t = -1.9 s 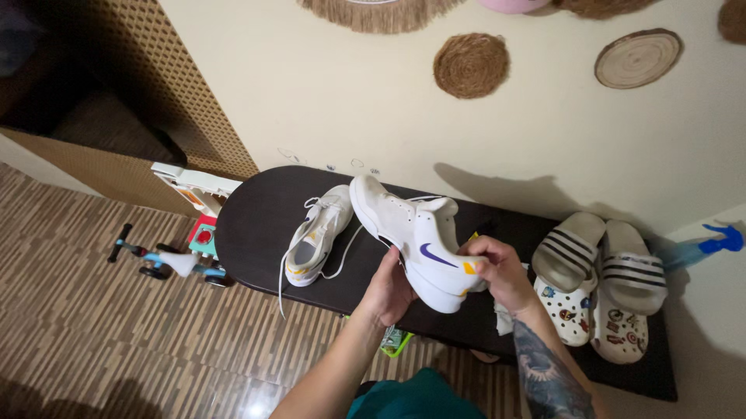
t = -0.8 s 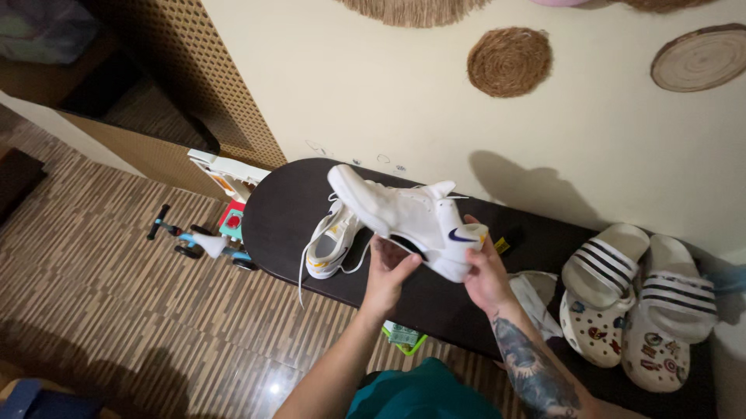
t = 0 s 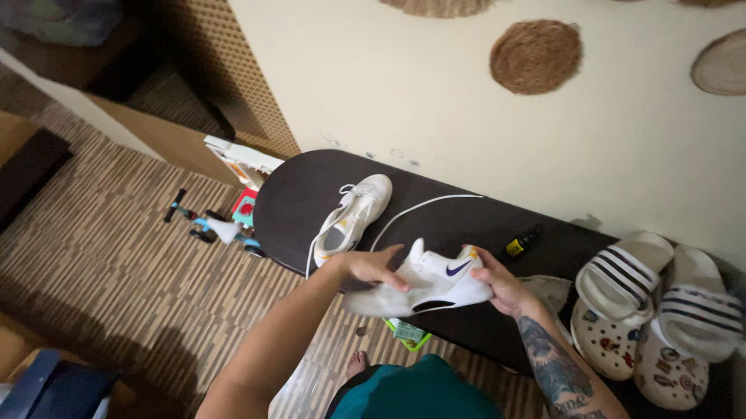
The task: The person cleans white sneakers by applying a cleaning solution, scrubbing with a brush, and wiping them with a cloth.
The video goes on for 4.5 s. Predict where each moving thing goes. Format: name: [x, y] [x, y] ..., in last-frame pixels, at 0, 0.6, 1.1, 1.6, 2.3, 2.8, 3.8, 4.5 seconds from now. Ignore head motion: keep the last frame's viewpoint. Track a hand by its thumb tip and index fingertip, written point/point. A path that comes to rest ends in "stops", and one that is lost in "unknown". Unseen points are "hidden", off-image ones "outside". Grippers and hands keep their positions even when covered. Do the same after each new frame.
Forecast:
white sneaker with purple swoosh: [422, 283] [408, 248] [414, 255] [424, 255] [428, 249] stops
white shoelace: hidden hidden hidden hidden [415, 269] [422, 280] [439, 253] [438, 237]
left hand: [406, 290]/[397, 243] [415, 275]/[374, 224] [426, 282]/[386, 233] [407, 289]/[390, 259] [423, 268]/[419, 263] [390, 256]/[395, 247] [438, 250]/[441, 246] [429, 210]/[433, 212]
right hand: [472, 271]/[463, 248] [463, 241]/[471, 224] [447, 274]/[447, 265] [426, 286]/[441, 275] [429, 283]/[432, 266] [469, 260]/[463, 261] [454, 242]/[451, 233] [470, 209]/[460, 205]

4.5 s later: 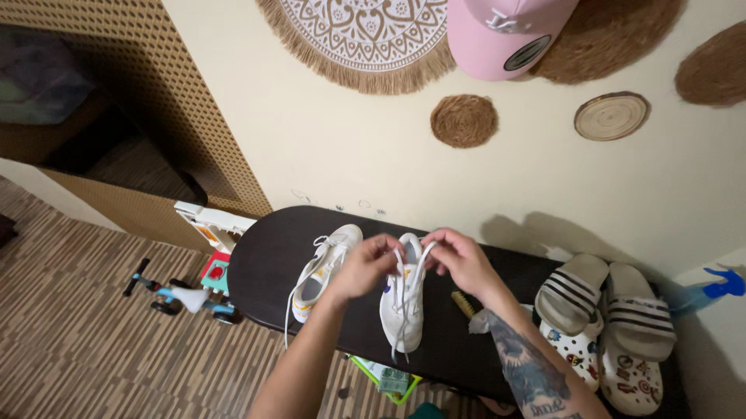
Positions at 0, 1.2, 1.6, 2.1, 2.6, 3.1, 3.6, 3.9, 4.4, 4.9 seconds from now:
white shoelace: [408, 274] [408, 301] [397, 304] [404, 302] [396, 304] [390, 308] [394, 306] [395, 316] [406, 312] [397, 321]
left hand: [398, 252]/[402, 254] [385, 321]/[378, 306] [389, 310]/[387, 307] [378, 304]/[380, 302] [383, 307]/[387, 304] [380, 298]/[394, 303] [380, 287]/[391, 281] [377, 293]/[386, 290] [371, 298]/[377, 299] [374, 310]/[381, 303]
right hand: [433, 248]/[425, 246] [400, 320]/[399, 312] [391, 322]/[400, 316] [424, 288]/[419, 279] [412, 303]/[404, 302] [401, 311]/[392, 311] [403, 317]/[395, 318] [403, 332]/[396, 332] [450, 265]/[443, 261] [416, 309]/[415, 306]

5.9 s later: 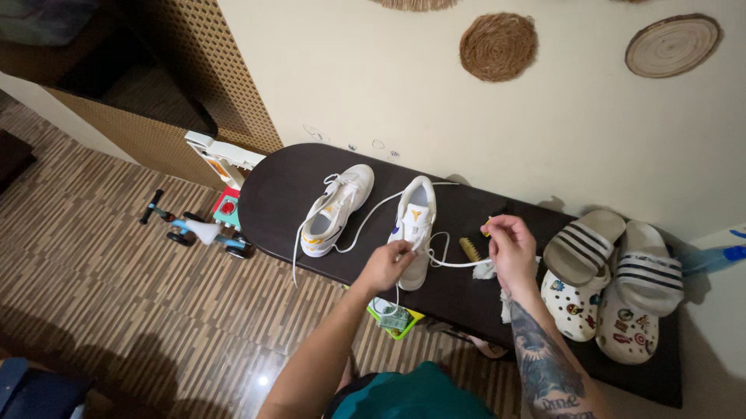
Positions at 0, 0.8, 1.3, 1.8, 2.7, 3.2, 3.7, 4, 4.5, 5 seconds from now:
white shoelace: [436, 261] [446, 256] [426, 254] [409, 257] [407, 247] stops
left hand: [413, 255]/[411, 251] [433, 297]/[432, 295] [416, 268]/[412, 259] [388, 247]/[384, 240] [402, 242]/[404, 244] [390, 244]/[388, 237] stops
right hand: [492, 227]/[493, 222] [473, 230]/[468, 223] [439, 243]/[434, 235] [414, 249]/[414, 244] [412, 250]/[414, 243] [409, 247]/[413, 246] [407, 246]/[412, 246] [402, 245]/[407, 245] stops

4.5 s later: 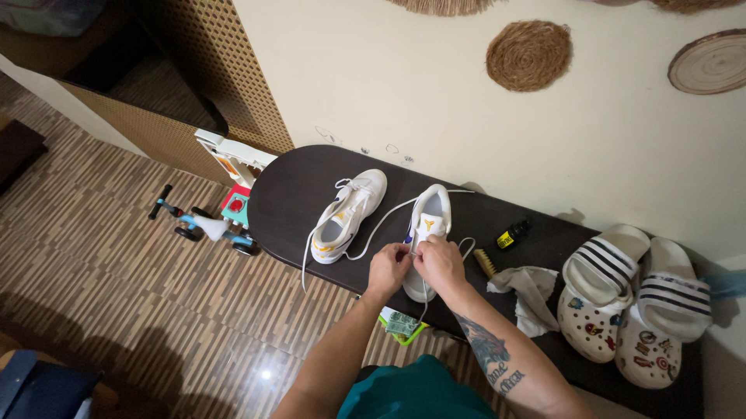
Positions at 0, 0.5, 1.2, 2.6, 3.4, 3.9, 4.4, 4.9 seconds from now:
white shoelace: [418, 261] [418, 261] [413, 264] [417, 266] [405, 252] [410, 252] [403, 247] [411, 254]
left hand: [408, 256]/[406, 250] [407, 256]/[405, 250] [393, 242]/[394, 245] [409, 257]/[407, 252] [379, 246]/[356, 222] [409, 256]/[409, 251] [380, 233]/[376, 223] [405, 252]/[403, 251]
right hand: [417, 257]/[422, 258] [416, 254]/[420, 255] [417, 252]/[408, 247] [407, 240]/[409, 237] [422, 243]/[422, 240] [419, 258]/[415, 251] [421, 249]/[418, 246] [421, 255]/[416, 252]

